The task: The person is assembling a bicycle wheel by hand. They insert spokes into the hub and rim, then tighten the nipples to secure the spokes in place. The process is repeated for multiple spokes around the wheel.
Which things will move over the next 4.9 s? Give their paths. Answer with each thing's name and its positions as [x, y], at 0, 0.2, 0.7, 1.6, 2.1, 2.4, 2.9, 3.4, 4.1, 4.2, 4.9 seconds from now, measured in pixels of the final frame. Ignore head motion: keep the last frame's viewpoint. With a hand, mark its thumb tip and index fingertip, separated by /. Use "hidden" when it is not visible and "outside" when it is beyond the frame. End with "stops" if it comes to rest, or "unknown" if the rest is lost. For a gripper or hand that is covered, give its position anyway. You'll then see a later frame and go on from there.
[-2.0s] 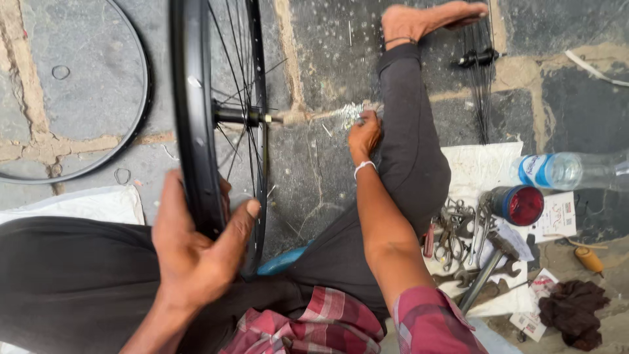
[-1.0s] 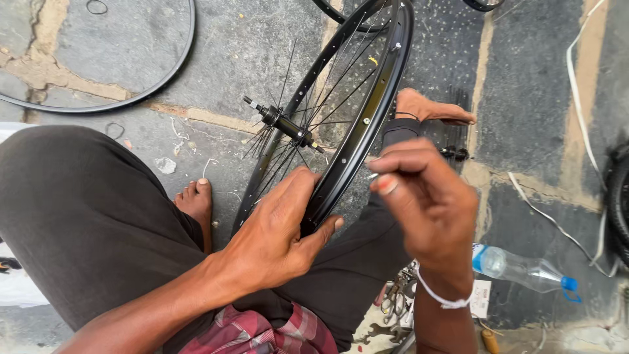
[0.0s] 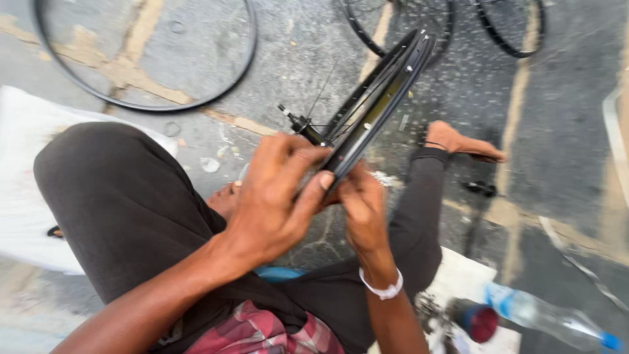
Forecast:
black spoked bicycle wheel: [339, 133] [330, 131] [332, 131] [348, 138] [365, 115] [392, 115] [388, 110] [389, 119] [373, 114] [374, 114] [388, 122]
small silver spoke nipple: hidden hidden hidden hidden hidden hidden hidden [457, 165] [402, 170] [399, 171] [376, 176]
left hand: [326, 177]/[324, 157] [291, 174]/[292, 139] [263, 179]/[260, 143] [289, 218]/[263, 153] [329, 164]/[310, 118] [360, 164]/[362, 94] [380, 178]/[365, 140] [407, 199]/[396, 167] [411, 199]/[400, 169] [408, 198]/[400, 170] [372, 193]/[374, 171]
right hand: [341, 176]/[331, 172] [294, 191]/[283, 159] [259, 176]/[241, 170] [296, 206]/[284, 171] [385, 179]/[386, 176] [387, 187]/[394, 184] [385, 186]/[389, 187] [465, 165]/[463, 157] [411, 175]/[422, 149] [409, 174]/[418, 149] [402, 174]/[419, 155]

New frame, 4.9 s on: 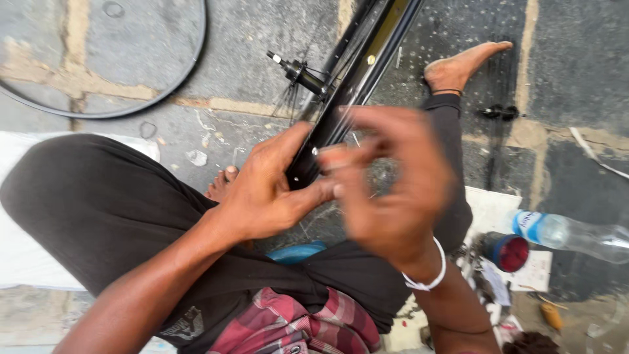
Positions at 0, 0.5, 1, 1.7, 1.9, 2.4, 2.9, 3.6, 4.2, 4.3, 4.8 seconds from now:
black spoked bicycle wheel: [329, 87] [331, 92] [329, 92] [349, 94] [345, 95] [300, 92] [282, 105] [288, 99] [292, 96] [292, 93] [320, 86]
left hand: [325, 171]/[324, 146] [242, 126]/[225, 134] [223, 136]/[215, 146] [276, 148]/[266, 109] [269, 148]/[260, 110] [205, 136]/[197, 109] [151, 145]/[155, 135] [152, 138]/[157, 139] [162, 136]/[168, 122] [165, 139]/[171, 123] [214, 126]/[212, 108]
right hand: [348, 144]/[359, 118] [274, 133]/[269, 133] [264, 136]/[263, 139] [263, 153]/[247, 125] [264, 161]/[254, 124] [349, 115]/[352, 113] [309, 131]/[312, 130] [352, 95]/[355, 90] [375, 76]/[379, 68] [382, 69]/[386, 61] [362, 130]/[366, 122]

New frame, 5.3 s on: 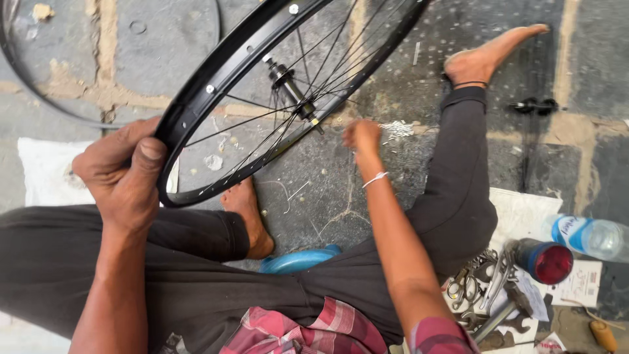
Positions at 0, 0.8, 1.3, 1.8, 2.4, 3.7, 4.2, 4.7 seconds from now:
black spoked bicycle wheel: [287, 88] [300, 97] [292, 96] [293, 98] [293, 98] [322, 116] [341, 112] [324, 84]
left hand: [151, 139]/[160, 121] [185, 143]/[200, 163] [160, 157]/[191, 166] [162, 160]/[195, 169] [160, 168]/[193, 180] [224, 168]/[228, 114] [308, 181]/[281, 104] [318, 192]/[294, 152]
right hand: [358, 119]/[350, 121] [328, 122]/[329, 116] [344, 104]/[346, 101] [353, 87]/[356, 82] [388, 43]/[393, 33] [241, 152]/[232, 136] [313, 154]/[316, 143] [272, 106]/[274, 111]

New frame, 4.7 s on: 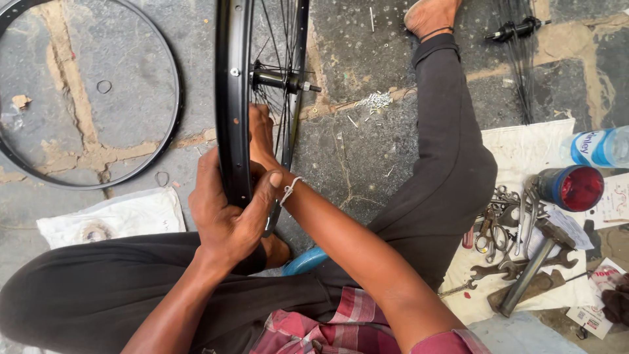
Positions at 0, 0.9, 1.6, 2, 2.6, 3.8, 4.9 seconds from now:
black spoked bicycle wheel: [265, 79] [272, 85] [273, 78] [270, 83] [277, 72] [260, 62] [237, 83]
left hand: [275, 173]/[239, 142] [279, 176]/[244, 133] [289, 168]/[263, 117] [278, 165]/[249, 114] [279, 139]/[256, 102] [293, 132]/[268, 94] [328, 137]/[287, 105]
right hand: [235, 117]/[239, 121] [220, 80]/[236, 67] [277, 125]/[277, 120] [253, 140]/[268, 130] [286, 100]/[276, 88] [378, 122]/[385, 113] [278, 109]/[253, 59]

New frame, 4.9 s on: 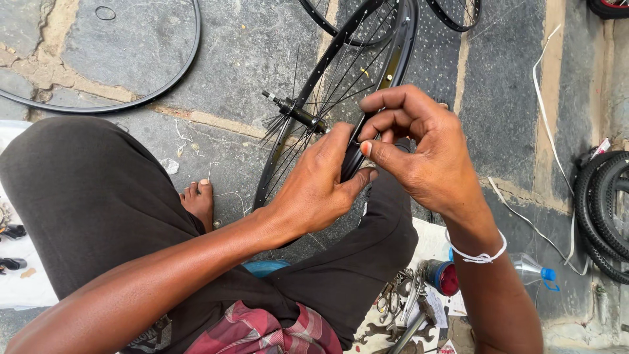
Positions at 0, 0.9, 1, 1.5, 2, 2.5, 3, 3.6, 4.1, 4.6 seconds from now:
black spoked bicycle wheel: [324, 113] [315, 130] [319, 129] [319, 130] [315, 132] [273, 109] [364, 109] [361, 104] [356, 102] [352, 107]
small silver spoke nipple: hidden hidden hidden hidden hidden hidden hidden [395, 146] [377, 143] hidden
left hand: [373, 177]/[354, 144] [262, 171]/[257, 145] [262, 174]/[256, 146] [259, 175]/[250, 147] [256, 179]/[245, 151] [236, 208]/[209, 147] [366, 171]/[357, 139] [397, 158]/[375, 141] [385, 149]/[381, 134] [336, 133]/[339, 103]
right hand: [364, 144]/[365, 107] [256, 182]/[238, 162] [264, 187]/[246, 163] [260, 189]/[248, 169] [252, 190]/[235, 170] [339, 164]/[343, 157] [343, 186]/[346, 183] [403, 147]/[402, 132] [385, 147]/[393, 121] [327, 133]/[313, 127]

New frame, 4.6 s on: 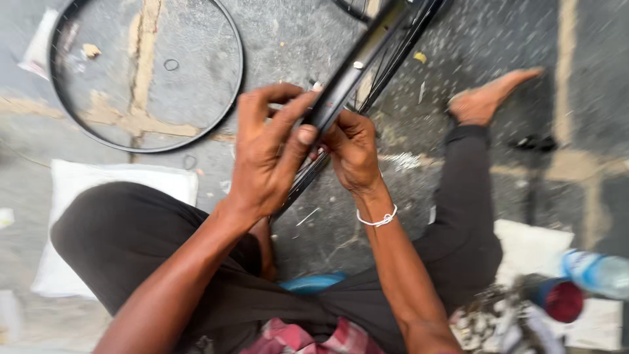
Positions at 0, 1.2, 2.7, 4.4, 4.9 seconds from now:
black spoked bicycle wheel: [344, 93] [355, 108] [301, 128] hidden [306, 105]
left hand: [312, 130]/[314, 92] [284, 145]/[285, 111] [173, 149]/[178, 133] unknown
right hand: [327, 128]/[313, 123] [287, 142]/[274, 144] [370, 133]/[369, 129] [446, 201]/[454, 198] [356, 175]/[359, 168]

